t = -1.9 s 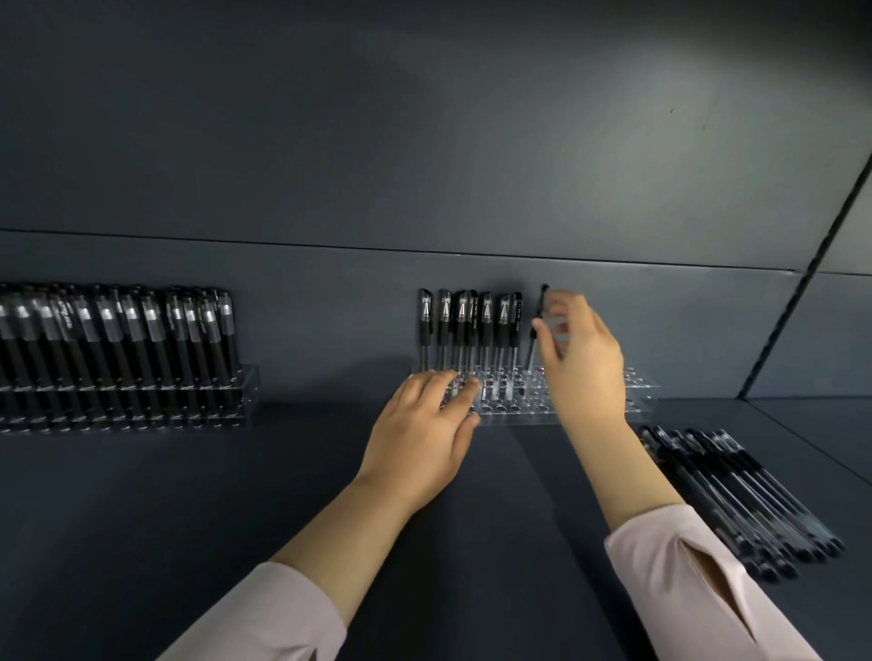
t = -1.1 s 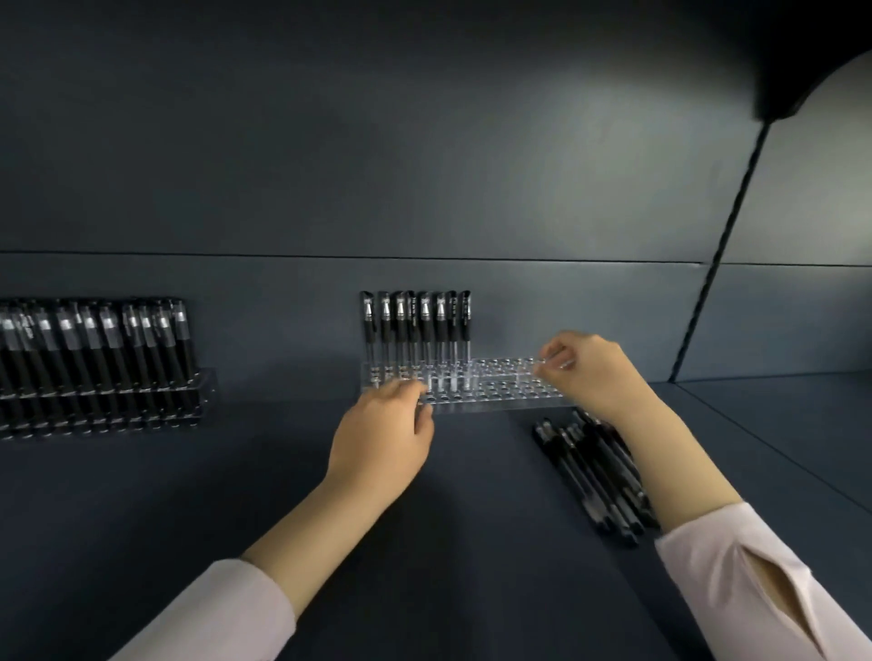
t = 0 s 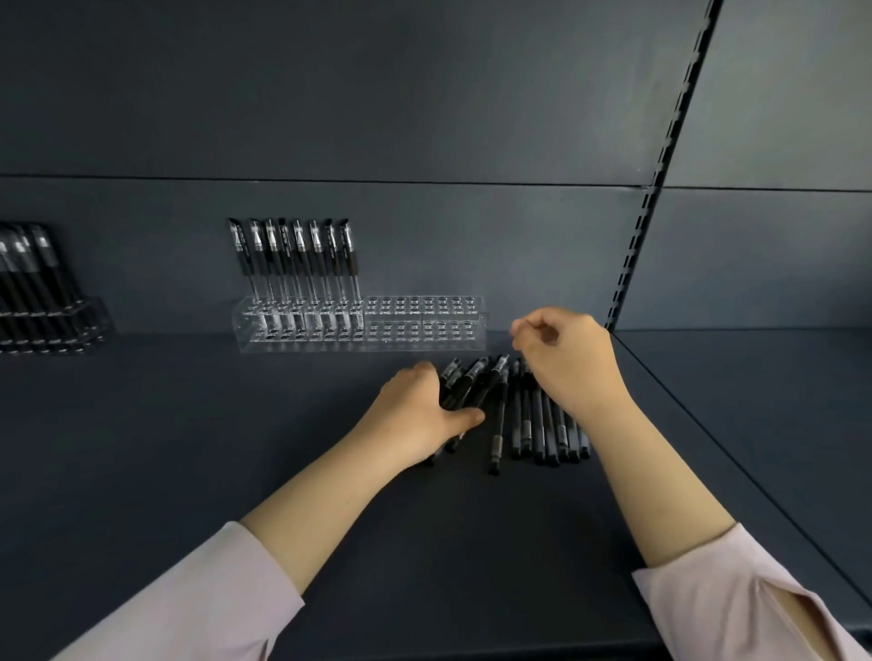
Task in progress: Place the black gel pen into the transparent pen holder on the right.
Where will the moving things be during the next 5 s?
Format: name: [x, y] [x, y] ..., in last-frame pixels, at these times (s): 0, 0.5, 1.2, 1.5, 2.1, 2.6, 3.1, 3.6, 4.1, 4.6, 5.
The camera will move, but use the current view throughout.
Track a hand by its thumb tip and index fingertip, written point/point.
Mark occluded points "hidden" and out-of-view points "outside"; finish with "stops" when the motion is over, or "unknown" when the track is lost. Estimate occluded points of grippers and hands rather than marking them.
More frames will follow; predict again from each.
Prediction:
bunch of black gel pens: [456, 406] [450, 418] [434, 417] [380, 401] [216, 341] [203, 326] [213, 325] [201, 333] [218, 348] [203, 342] [198, 338]
black gel pen: hidden hidden hidden [459, 378] [378, 242] [363, 257] [356, 269] [347, 265] stops
black gel pen: hidden hidden hidden hidden hidden hidden hidden [355, 284] [383, 251] [378, 252] [375, 254]
left hand: [481, 407]/[433, 372] [487, 411]/[441, 379] [470, 417]/[444, 383] [442, 392]/[427, 385] [314, 320]/[325, 323] [309, 307]/[319, 309] [311, 305]/[325, 318] [303, 298]/[317, 312] [321, 325]/[332, 327] [314, 306]/[324, 310] [315, 298]/[326, 301]
right hand: [522, 319]/[513, 337] [528, 319]/[514, 332] [536, 322]/[522, 337] [507, 320]/[503, 318] [400, 201]/[420, 182] [368, 224]/[379, 209] [356, 250]/[366, 215] [369, 246]/[384, 234] [398, 225]/[413, 205] [384, 231]/[399, 200] [369, 248]/[388, 199]

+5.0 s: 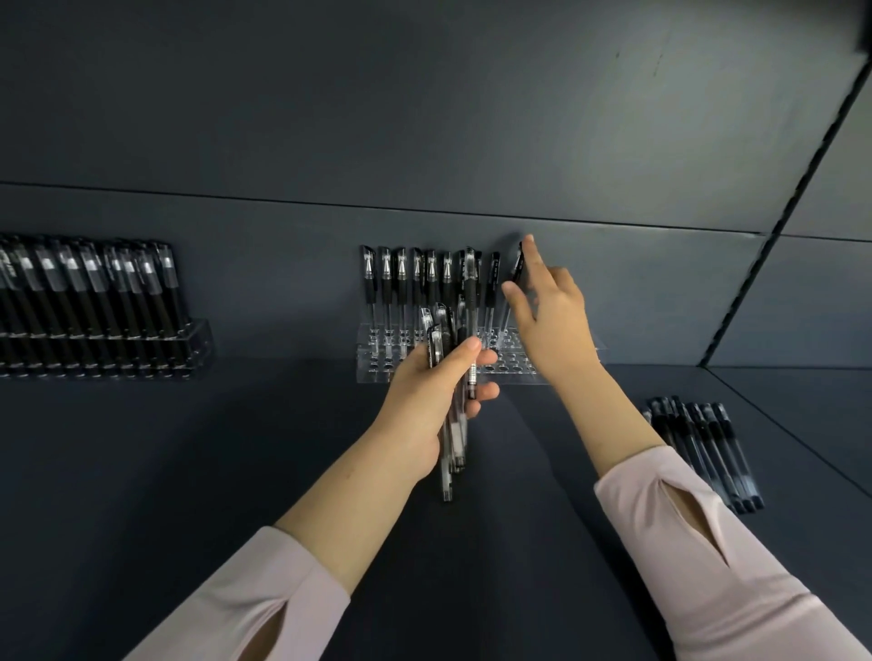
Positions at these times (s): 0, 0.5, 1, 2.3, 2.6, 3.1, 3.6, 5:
bunch of black gel pens: [448, 393] [442, 392] [443, 399] [432, 383] [435, 382] [439, 389] [428, 382] [436, 375]
black gel pen: hidden [477, 322] [530, 296] [521, 305] stops
black gel pen: hidden hidden hidden hidden [459, 339] [474, 338] [573, 288] [538, 306]
left hand: [477, 336]/[478, 338] [476, 337]/[477, 343] [463, 341]/[471, 350] [450, 339]/[462, 336] [456, 337]/[466, 339] [466, 333]/[474, 333] [444, 329]/[450, 322] [460, 326]/[458, 318]
right hand: [508, 283]/[528, 235] [516, 276]/[502, 273] [559, 269]/[579, 247] [521, 293]/[530, 255] [524, 283]/[533, 251] [485, 285]/[482, 287] [616, 262]/[627, 256] [542, 287]/[553, 251]

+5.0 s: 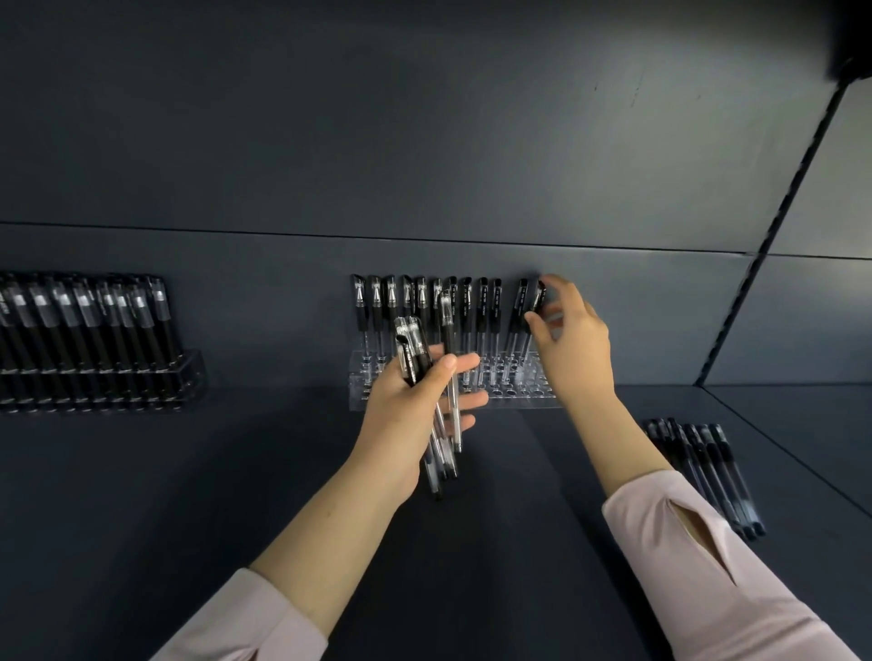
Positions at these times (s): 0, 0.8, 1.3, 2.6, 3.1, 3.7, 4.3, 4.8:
bunch of black gel pens: [428, 403] [427, 410] [433, 424] [432, 419] [430, 412] [438, 429] stops
black gel pen: [451, 371] [479, 360] [581, 306] [537, 328] hidden hidden [546, 322] [546, 322]
black gel pen: hidden hidden hidden [447, 388] [459, 377] [493, 356] [599, 302] [575, 314]
left hand: [450, 354]/[448, 345] [454, 354]/[459, 352] [450, 379]/[461, 378] [447, 366]/[465, 371] [458, 363]/[465, 360] [471, 361]/[475, 369] [451, 375]/[448, 384] [458, 356]/[473, 374]
right hand: [532, 311]/[543, 275] [487, 305]/[497, 290] [611, 279]/[626, 254] [550, 309]/[545, 280] [529, 293]/[515, 296] [517, 302]/[525, 296] [632, 275]/[645, 261] [589, 290]/[595, 278]

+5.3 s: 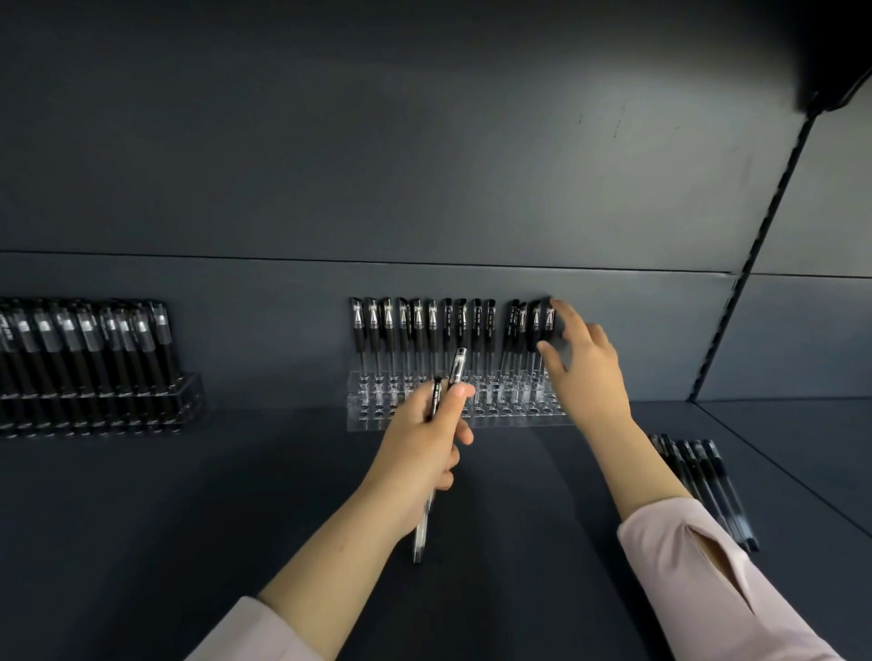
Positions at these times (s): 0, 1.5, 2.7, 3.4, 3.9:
black gel pen: [444, 416] [606, 328] [564, 351] stops
black gel pen: hidden [428, 480] [438, 449] [452, 419] [606, 326]
left hand: [462, 382]/[472, 388] [445, 386]/[453, 415] [445, 403]/[458, 393] [457, 395]/[456, 383] [452, 415]/[448, 372]
right hand: [543, 341]/[552, 298] [648, 301]/[657, 293] [565, 334]/[567, 293] [466, 364]/[471, 347] [628, 293]/[640, 282]

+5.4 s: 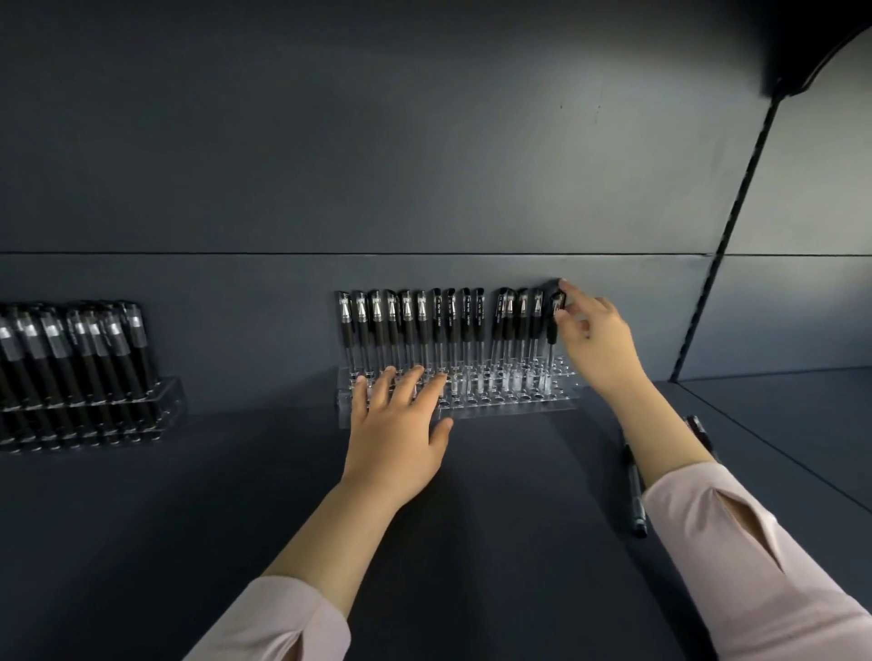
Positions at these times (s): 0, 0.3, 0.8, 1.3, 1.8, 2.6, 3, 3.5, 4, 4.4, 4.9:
bunch of black gel pens: [696, 439] [696, 439] [696, 439] [696, 439] [696, 439] [725, 477] [723, 460] [723, 437] [756, 439] [716, 453] [411, 439]
black gel pen: [559, 324] [556, 330] [578, 316] [562, 330] stops
black gel pen: hidden hidden hidden hidden hidden hidden hidden hidden hidden [680, 419] [461, 371]
left hand: [447, 408]/[441, 362] [445, 410]/[441, 361] [445, 411]/[441, 361] [444, 409]/[444, 359] [584, 426]/[558, 397] [694, 456]/[657, 452] [698, 456]/[620, 431] [691, 455]/[618, 426] [690, 452]/[682, 448] [680, 424]/[664, 422] [434, 386]/[432, 400]
right hand: [560, 311]/[559, 280] [558, 312]/[565, 293] [590, 298]/[602, 265] [563, 326]/[575, 278] [652, 376]/[656, 379] [684, 418]/[680, 414] [698, 394]/[690, 406] [724, 377]/[723, 397] [730, 373]/[717, 393] [690, 372]/[675, 366] [486, 329]/[501, 308]

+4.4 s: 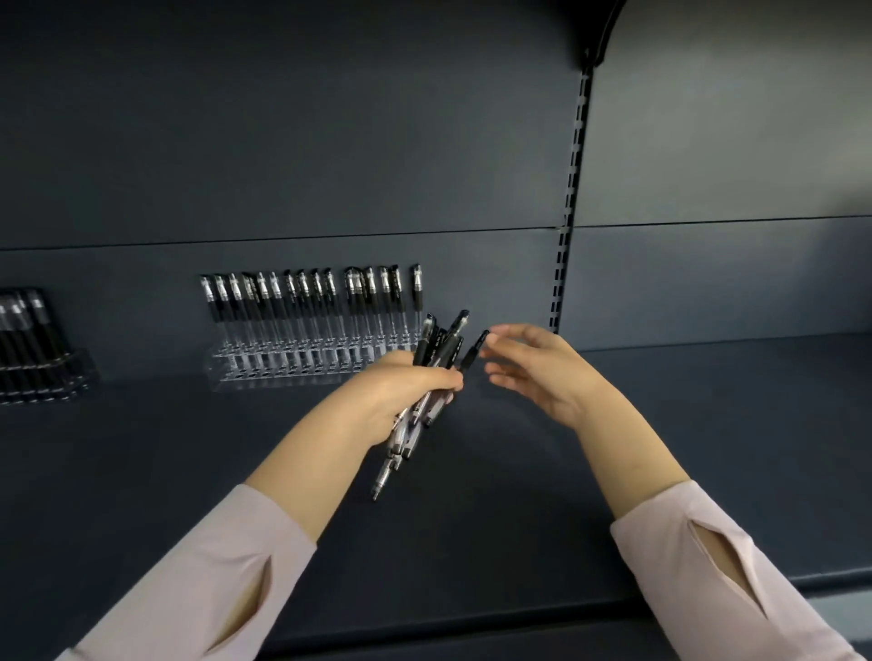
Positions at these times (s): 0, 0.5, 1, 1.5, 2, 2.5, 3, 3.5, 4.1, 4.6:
bunch of black gel pens: [421, 398] [139, 380] [59, 389] [41, 379] [37, 375] [11, 380] [40, 387] [41, 388] [51, 387] [41, 390]
black gel pen: [454, 377] [260, 336] [186, 300] [185, 311] [171, 318] stops
black gel pen: hidden hidden hidden hidden [140, 368] [149, 379] [221, 302] [205, 309] [222, 312] [210, 319]
left hand: [462, 383]/[456, 382] [230, 348]/[235, 360] [144, 363]/[165, 367] [136, 346]/[158, 351] [138, 348]/[159, 350] [143, 350]/[156, 355] [138, 355]/[153, 359] [137, 356]/[153, 354] [140, 359]/[156, 357] [135, 356]/[156, 360]
right hand: [487, 336]/[486, 333] [290, 301]/[311, 282] [229, 274]/[228, 247] [217, 289]/[200, 265] [208, 290]/[198, 275] [151, 318]/[159, 312] [244, 268]/[254, 259] [221, 279]/[217, 261] [234, 300]/[228, 258] [220, 324]/[205, 269]

